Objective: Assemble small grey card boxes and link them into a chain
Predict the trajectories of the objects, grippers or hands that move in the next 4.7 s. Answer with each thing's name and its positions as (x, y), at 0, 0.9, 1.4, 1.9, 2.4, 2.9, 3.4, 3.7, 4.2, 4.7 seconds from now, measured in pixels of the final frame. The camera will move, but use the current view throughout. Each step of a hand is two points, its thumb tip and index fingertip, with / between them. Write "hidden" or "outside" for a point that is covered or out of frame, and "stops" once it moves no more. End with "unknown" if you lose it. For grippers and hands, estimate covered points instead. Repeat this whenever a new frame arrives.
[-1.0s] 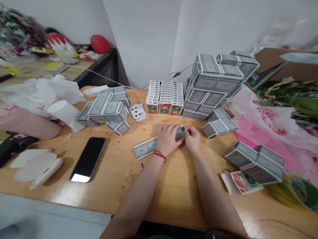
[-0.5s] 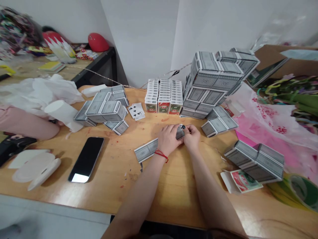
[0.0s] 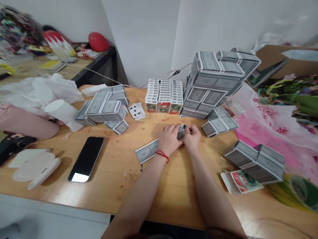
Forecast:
strip of grey playing cards: (157, 145) (156, 146) (173, 155) (175, 157) (176, 158) (175, 159) (173, 158) (172, 156) (171, 156) (174, 156)
left hand: (184, 138)/(182, 126) (178, 131)/(174, 120) (174, 128)/(176, 124) (173, 127)/(174, 126) (172, 129)/(173, 128) (172, 129)/(173, 129) (176, 127)/(175, 129) (176, 126)/(175, 130) (174, 127)/(175, 130) (176, 127)/(175, 129)
right hand: (186, 128)/(185, 131) (181, 127)/(180, 126) (181, 127)/(180, 125) (180, 129)/(178, 127) (180, 129)/(178, 128) (179, 130)/(177, 129) (181, 130)/(180, 131) (181, 132)/(178, 130) (178, 127)/(177, 129) (181, 126)/(179, 131)

